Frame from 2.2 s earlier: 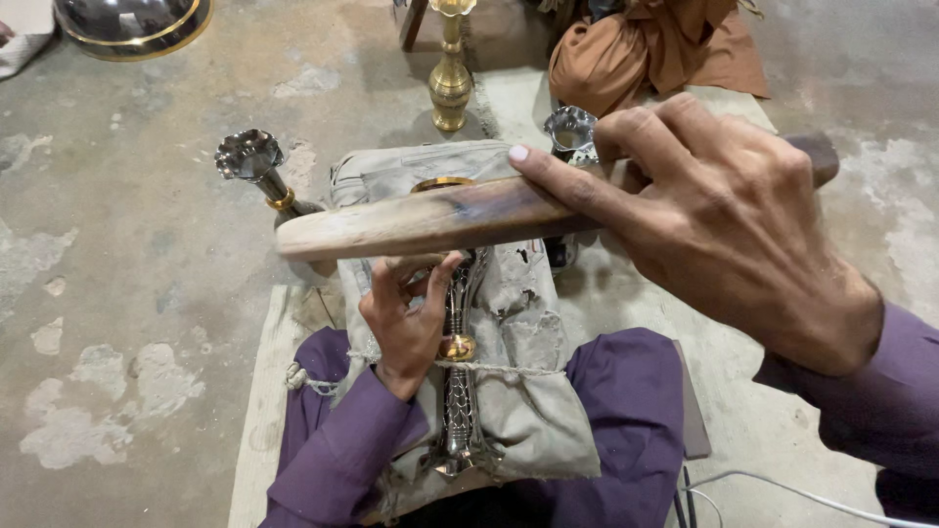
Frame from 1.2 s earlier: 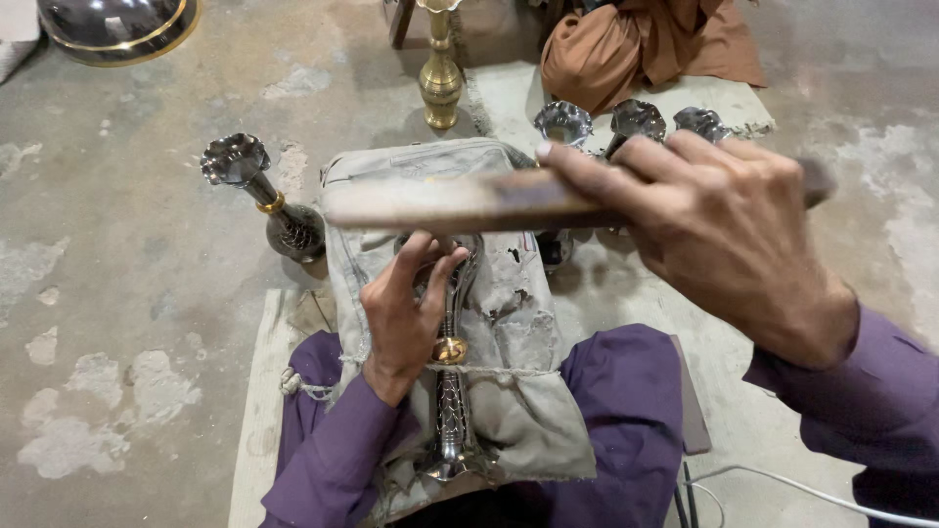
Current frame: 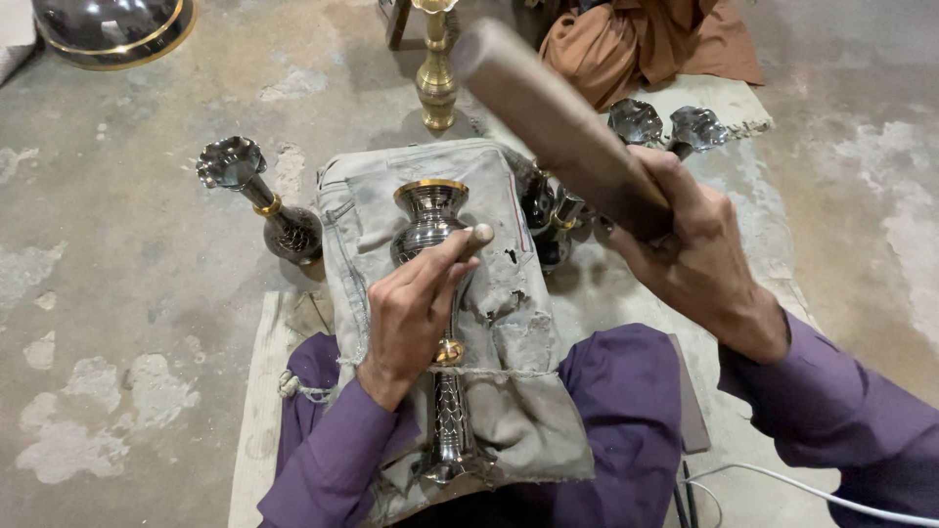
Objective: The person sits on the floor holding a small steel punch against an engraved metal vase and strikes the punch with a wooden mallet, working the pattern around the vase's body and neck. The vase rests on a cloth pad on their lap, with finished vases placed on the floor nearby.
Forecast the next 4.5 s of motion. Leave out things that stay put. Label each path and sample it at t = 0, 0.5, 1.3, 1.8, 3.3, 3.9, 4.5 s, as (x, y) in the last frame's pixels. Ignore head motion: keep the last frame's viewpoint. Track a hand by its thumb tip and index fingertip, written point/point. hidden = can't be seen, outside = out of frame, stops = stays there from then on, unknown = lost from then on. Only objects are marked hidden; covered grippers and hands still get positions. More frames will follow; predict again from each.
wooden mallet stick: (580, 147) (649, 165) (559, 232) (620, 211) (583, 161) (519, 220) (541, 229)
small steel punch: (472, 242) (496, 241) (489, 212) (512, 237) (435, 228) hidden hidden
left hand: (466, 265)/(466, 226) (479, 268)/(491, 226) (469, 247)/(488, 189) (480, 262)/(518, 223) (445, 247)/(421, 207) (440, 266)/(420, 251) (436, 278)/(421, 274)
right hand: (602, 217)/(610, 162) (631, 232)/(634, 186) (598, 285)/(594, 223) (633, 268)/(652, 223) (612, 160)/(543, 118) (566, 198)/(491, 160) (556, 201)/(460, 163)

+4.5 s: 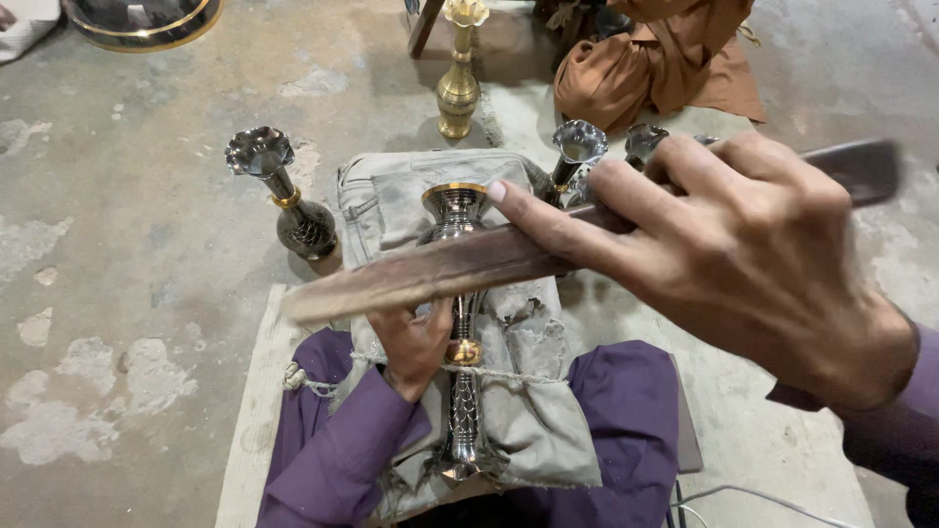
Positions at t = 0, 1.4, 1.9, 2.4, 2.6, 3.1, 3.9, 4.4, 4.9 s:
wooden mallet stick: (572, 238) (574, 206) (602, 190) (576, 174) (572, 181) (585, 201) (638, 155) (563, 267) (611, 242)
small steel punch: hidden hidden (447, 252) (452, 239) (450, 241) (461, 244) (416, 211) (504, 227) (517, 242)
left hand: (446, 282)/(433, 277) (449, 266)/(422, 239) (462, 257)/(438, 228) (467, 256)/(447, 216) (468, 258)/(447, 218) (471, 259)/(457, 228) (435, 245)/(398, 188) (482, 262)/(501, 209) (488, 267)/(514, 225)
right hand: (588, 212)/(500, 169) (559, 196)/(472, 161) (579, 192)/(517, 142) (618, 185)/(598, 115) (620, 190)/(595, 130) (619, 203)/(595, 138) (656, 253)/(670, 166) (601, 318)/(599, 252) (638, 302)/(655, 260)

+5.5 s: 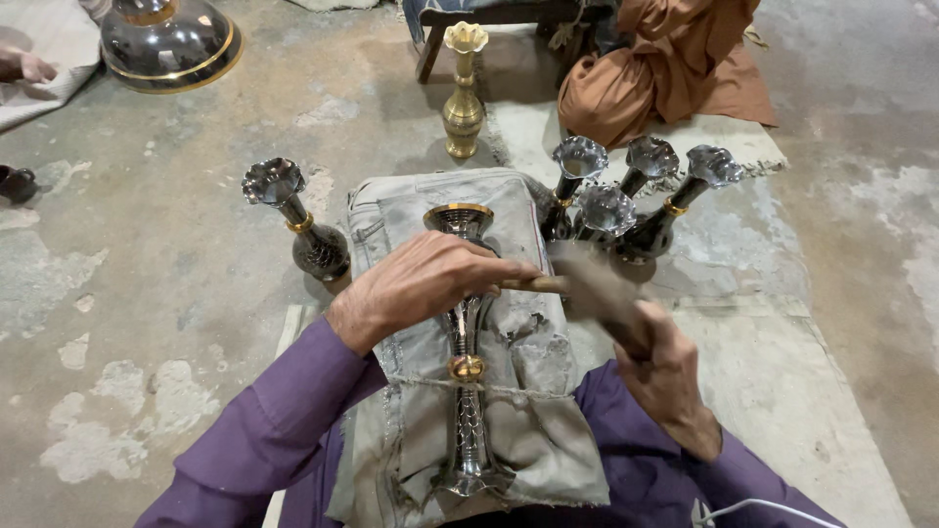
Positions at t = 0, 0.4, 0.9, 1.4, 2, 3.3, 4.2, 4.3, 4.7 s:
wooden mallet stick: (605, 301) (577, 299) (611, 297) (641, 302) (609, 267) (609, 186) (543, 184) (598, 180) (528, 194)
small steel punch: (531, 283) (529, 265) (538, 282) (537, 283) (522, 247) (432, 247) stops
left hand: (491, 286)/(533, 264) (503, 286)/(540, 245) (506, 283)/(548, 264) (496, 280)/(541, 263) (494, 273)/(518, 229) (462, 261)/(429, 228) (460, 263)/(428, 238) (462, 262)/(426, 236) (462, 264)/(433, 241)
right hand: (623, 333)/(638, 305) (601, 349)/(606, 303) (614, 338)/(629, 311) (619, 331)/(639, 308) (639, 320)/(649, 276) (662, 203)/(606, 142) (588, 177)/(520, 145) (580, 175)/(504, 138) (592, 188)/(533, 149)

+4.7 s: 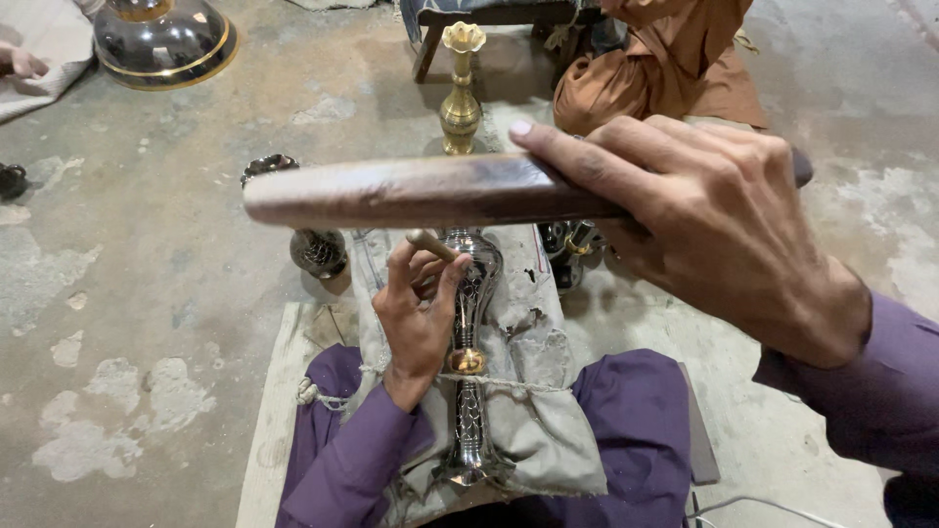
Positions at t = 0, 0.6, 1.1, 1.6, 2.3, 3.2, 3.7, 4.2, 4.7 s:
wooden mallet stick: (528, 191) (574, 239) (603, 263) (605, 259) (605, 266) (687, 251) (591, 263) (599, 239) (620, 239)
small steel punch: (434, 246) (509, 254) (525, 261) (507, 252) (520, 256) (521, 257) (448, 262) (447, 274) (445, 282)
left hand: (460, 261)/(432, 238) (490, 278)/(507, 237) (492, 284)/(518, 249) (490, 275)/(503, 230) (496, 282)/(517, 238) (498, 279)/(516, 235) (461, 287)/(442, 243) (461, 291)/(442, 256) (463, 292)/(437, 263)
right hand: (591, 185)/(534, 146) (621, 291)/(610, 237) (637, 297)/(645, 266) (638, 303)/(642, 262) (633, 321)/(637, 272) (641, 293)/(665, 260) (630, 311)/(618, 251) (639, 243)/(591, 206) (624, 233)/(552, 195)

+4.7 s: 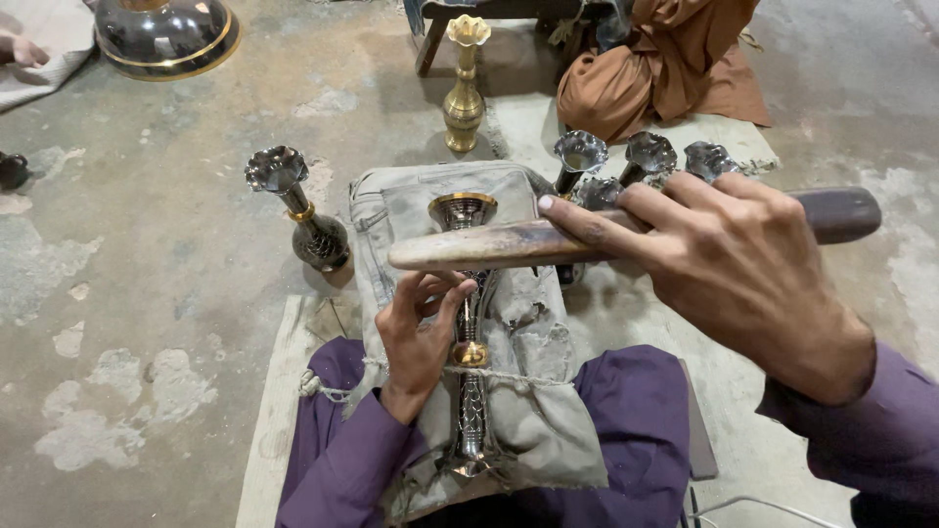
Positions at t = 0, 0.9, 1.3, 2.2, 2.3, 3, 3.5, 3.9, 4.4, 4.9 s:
wooden mallet stick: (624, 235) (589, 230) (631, 240) (604, 240) (577, 213) (620, 251) (622, 232) (596, 147) (542, 165) (575, 160)
small steel punch: (448, 276) (474, 257) (515, 258) (444, 266) (445, 268) (437, 253) (431, 242) (444, 247) (423, 250) (412, 255)
left hand: (465, 287)/(440, 257) (476, 280)/(467, 241) (499, 283)/(512, 239) (461, 284)/(436, 248) (461, 285)/(435, 248) (459, 289)/(443, 270) (447, 261)/(435, 218) (456, 268)/(445, 222) (447, 269)/(424, 236) (447, 268)/(410, 238)
right hand: (627, 229)/(556, 189) (614, 251)/(600, 191) (643, 274)/(659, 220) (623, 268)/(600, 211) (611, 259)/(610, 188) (626, 249)/(574, 224) (662, 255)/(614, 208) (649, 186)/(618, 118) (595, 168)/(530, 123) (536, 165)/(476, 134)

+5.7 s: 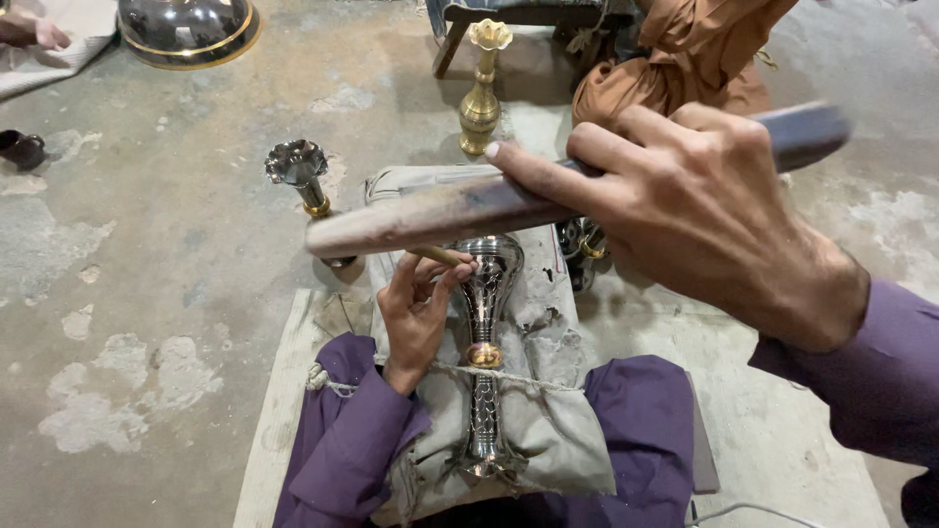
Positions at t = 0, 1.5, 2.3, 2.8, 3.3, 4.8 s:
wooden mallet stick: (572, 188) (668, 344) (572, 271) (556, 227) (533, 238) (585, 250)
small steel punch: (437, 255) (339, 340) (448, 288) (451, 289) (434, 300) (442, 300)
left hand: (460, 272)/(440, 236) (365, 357)/(330, 325) (460, 316)/(440, 270) (463, 318)/(441, 270) (456, 319)/(425, 284) (459, 315)/(429, 276)
right hand: (570, 179)/(508, 144) (546, 378)/(560, 364) (601, 328)/(600, 262) (612, 282)/(591, 206) (588, 266)/(540, 195) (576, 267)/(539, 209)

